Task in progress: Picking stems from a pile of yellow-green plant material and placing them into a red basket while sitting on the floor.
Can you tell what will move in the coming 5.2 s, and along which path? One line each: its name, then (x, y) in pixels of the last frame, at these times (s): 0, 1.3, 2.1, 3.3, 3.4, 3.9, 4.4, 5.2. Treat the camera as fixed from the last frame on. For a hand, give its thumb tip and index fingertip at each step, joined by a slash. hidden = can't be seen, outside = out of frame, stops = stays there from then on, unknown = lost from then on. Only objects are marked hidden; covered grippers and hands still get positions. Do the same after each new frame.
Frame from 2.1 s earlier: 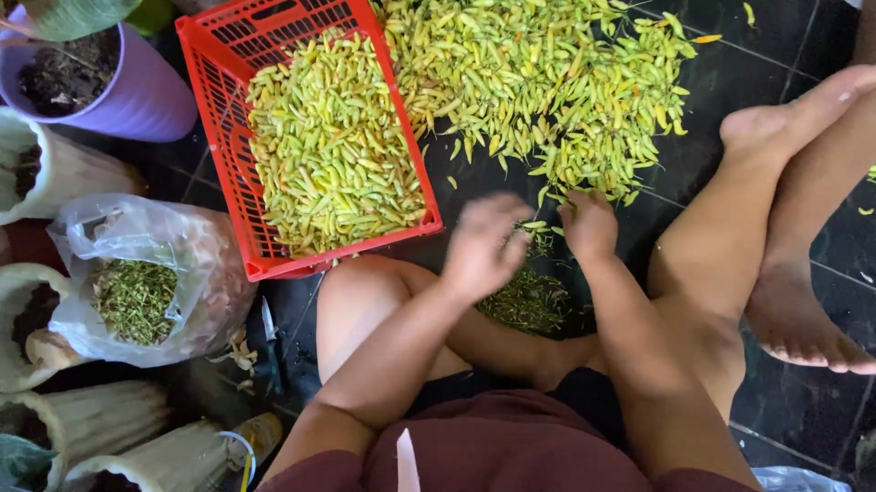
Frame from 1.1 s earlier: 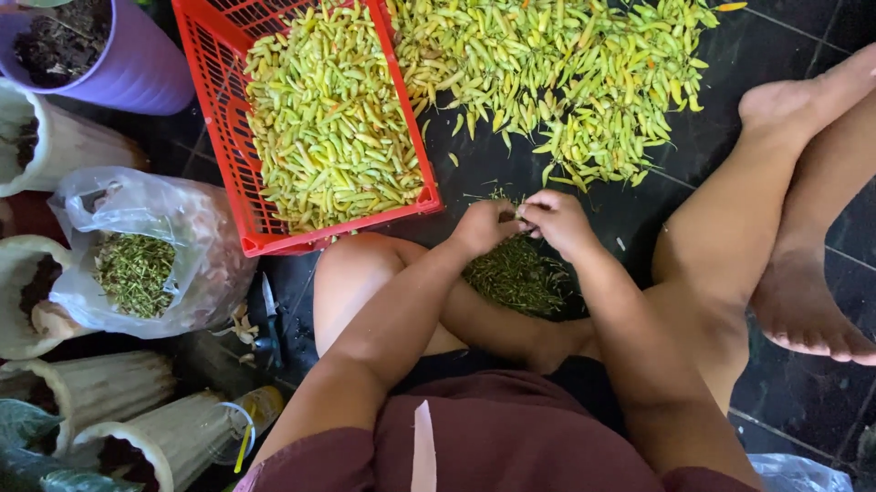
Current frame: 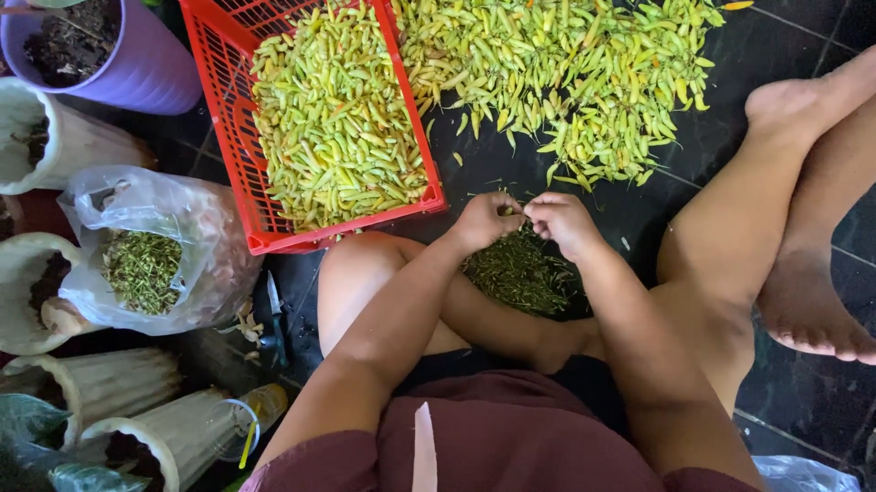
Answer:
handful of yellow-green chili peppers: (520, 215) (513, 217) (507, 207) (505, 209) (505, 208) (496, 213) (508, 218) (503, 221)
left hand: (520, 218)/(520, 213) (516, 225)/(513, 228) (514, 205)/(508, 207) (501, 193)/(497, 200) (502, 194)/(496, 200) (494, 189)/(496, 195) (527, 231)/(518, 217) (518, 201)/(518, 203)
right hand: (528, 212)/(526, 215) (520, 216)/(522, 205) (512, 219)/(519, 196) (511, 220)/(517, 202) (514, 218)/(519, 201) (547, 223)/(535, 217) (529, 222)/(527, 205) (569, 242)/(573, 236)

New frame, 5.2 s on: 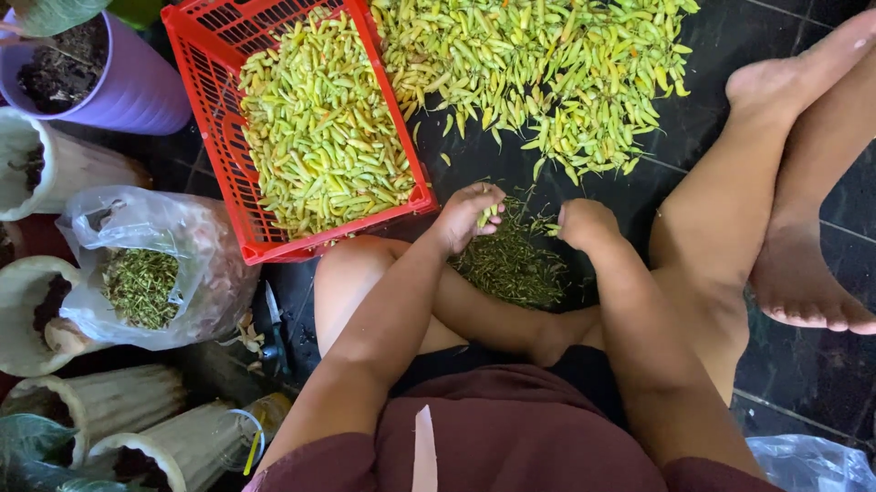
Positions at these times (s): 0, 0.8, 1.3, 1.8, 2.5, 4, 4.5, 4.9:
left hand: (503, 194)/(505, 197) (515, 211)/(507, 202) (520, 216)/(520, 209) (496, 190)/(503, 192) (514, 217)/(515, 212) (506, 196)/(505, 204) (345, 130)/(310, 116) (375, 213)/(360, 192)
right hand: (558, 232)/(563, 226) (511, 216)/(513, 205) (525, 199)/(525, 193) (529, 224)/(530, 223) (517, 207)/(517, 212) (514, 206)/(521, 192) (512, 225)/(521, 201) (487, 241)/(498, 197)

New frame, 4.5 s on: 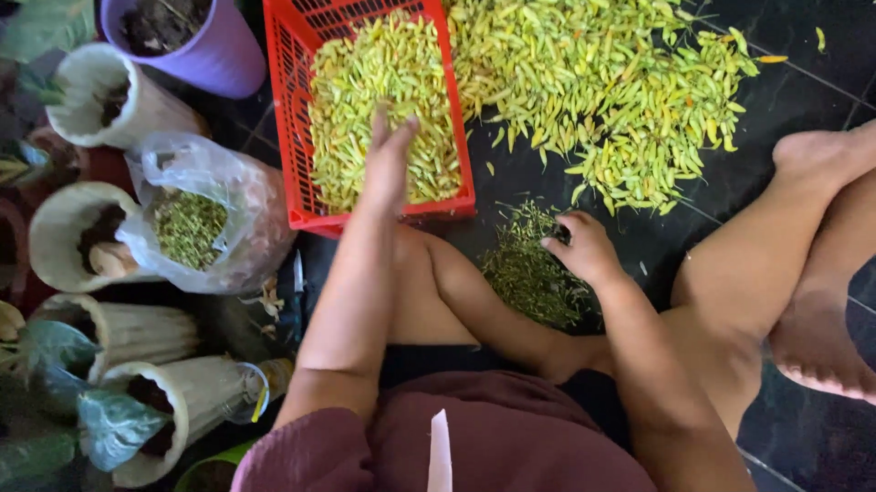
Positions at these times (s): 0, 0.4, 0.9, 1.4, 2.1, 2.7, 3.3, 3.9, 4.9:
bunch of green chili stems: (534, 273) (534, 273) (522, 279) (516, 274) (508, 268) (513, 250) (502, 270) (517, 254) (333, 214)
left hand: (419, 115)/(385, 99) (428, 197)/(419, 175) (356, 252)/(359, 247) (362, 245)/(366, 241) (359, 255)/(363, 253) (362, 252)/(367, 251) (359, 256)/(364, 251) (328, 297)/(331, 289) (353, 308)/(350, 312)
right hand: (545, 238)/(557, 218) (520, 248)/(537, 209) (499, 278)/(491, 243) (545, 308)/(520, 261) (516, 313)/(474, 279) (482, 299)/(459, 279) (496, 297)/(474, 248) (506, 255)/(496, 240) (290, 195)/(288, 199)

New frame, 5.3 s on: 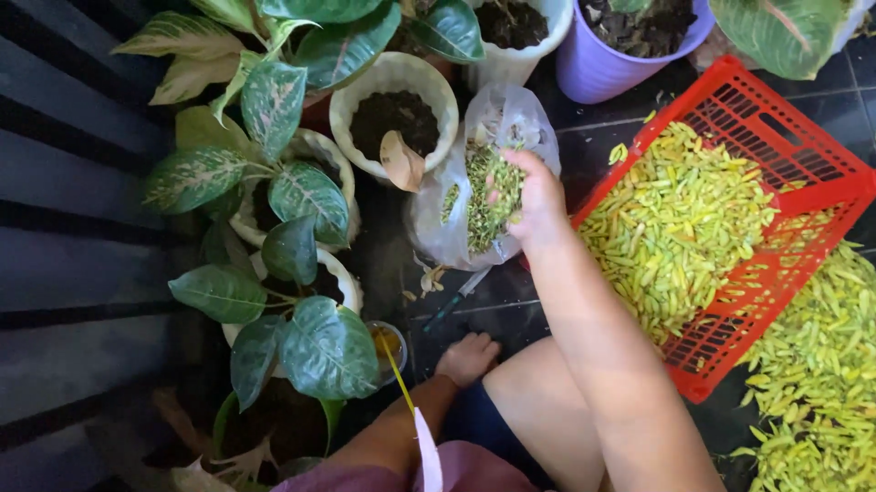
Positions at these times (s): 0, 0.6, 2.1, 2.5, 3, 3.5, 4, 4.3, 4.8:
small bunch of green chili stems: hidden hidden (648, 418) (697, 419) (647, 264) hidden hidden hidden hidden
bunch of yellow-green chili peppers: (808, 458) (808, 458) (808, 458) (808, 458) (808, 458) (808, 458) (808, 458) (820, 491) (767, 484)
left hand: (497, 354)/(489, 354) (498, 352)/(490, 354) (513, 337)/(495, 357) (501, 341)/(490, 348) (499, 353)/(489, 354) (505, 349)/(490, 360) (491, 338)/(493, 340) (637, 388)/(642, 402) outside
right hand: (501, 154)/(506, 163) (642, 206)/(631, 195) (624, 402)/(638, 407) (709, 413)/(700, 409) (648, 217)/(645, 235) (648, 238)/(649, 224) outside outside outside

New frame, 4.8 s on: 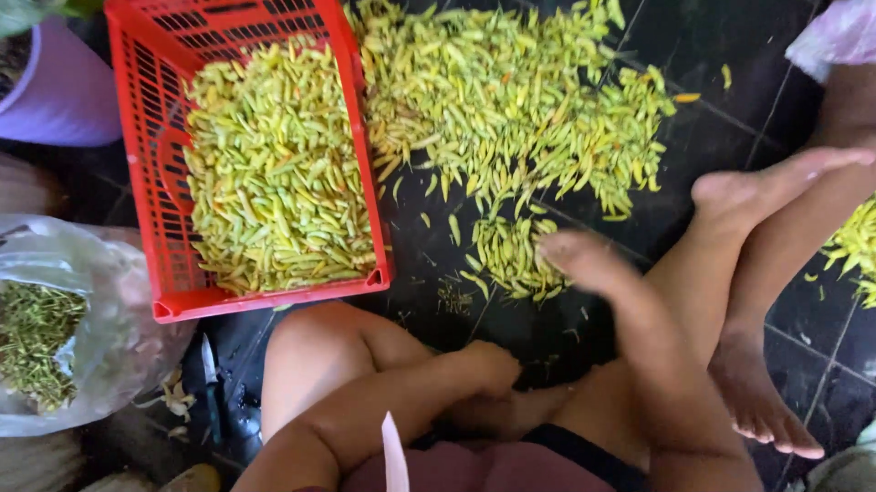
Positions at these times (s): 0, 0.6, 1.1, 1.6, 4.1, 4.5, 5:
bunch of yellow-green chili peppers: (519, 256) (503, 265) stops
bunch of yellow-green chili peppers: (408, 120) (408, 120) (408, 120) (408, 120) (408, 120) (396, 98) (429, 195)
left hand: (528, 383)/(512, 373) (521, 335)/(519, 305) (516, 346)/(512, 318) (519, 348)/(516, 320) (510, 320)/(521, 321) (504, 348)/(515, 330) (506, 346)/(524, 312)
right hand: (539, 251)/(536, 244) (565, 199)/(556, 191) (526, 239)/(525, 237) (527, 163)/(517, 163) outside (363, 125)/(358, 72) (420, 208)/(411, 184)

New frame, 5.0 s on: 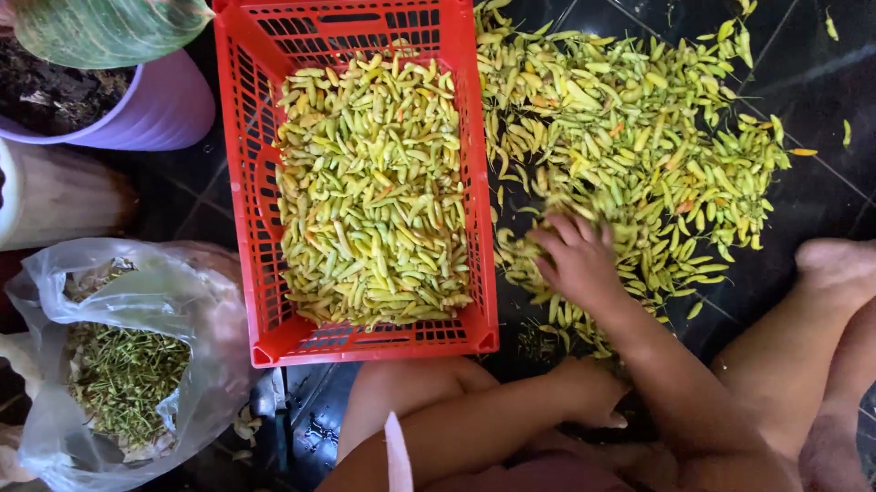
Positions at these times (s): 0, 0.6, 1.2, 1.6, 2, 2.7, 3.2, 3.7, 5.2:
left hand: (625, 427)/(635, 383) (629, 419)/(622, 387) (629, 425)/(624, 390) (630, 423)/(622, 394) (629, 420)/(626, 390) (629, 428)/(624, 397) (628, 426)/(622, 393) (624, 425)/(624, 393) (636, 424)/(613, 395)
right hand: (535, 261)/(528, 234) (515, 166)/(525, 131) (539, 173)/(522, 156) (534, 161)/(536, 157) (541, 168)/(540, 155) (565, 227)/(558, 224) (575, 236)/(588, 240) (569, 204)/(574, 212) (576, 239)/(592, 242)

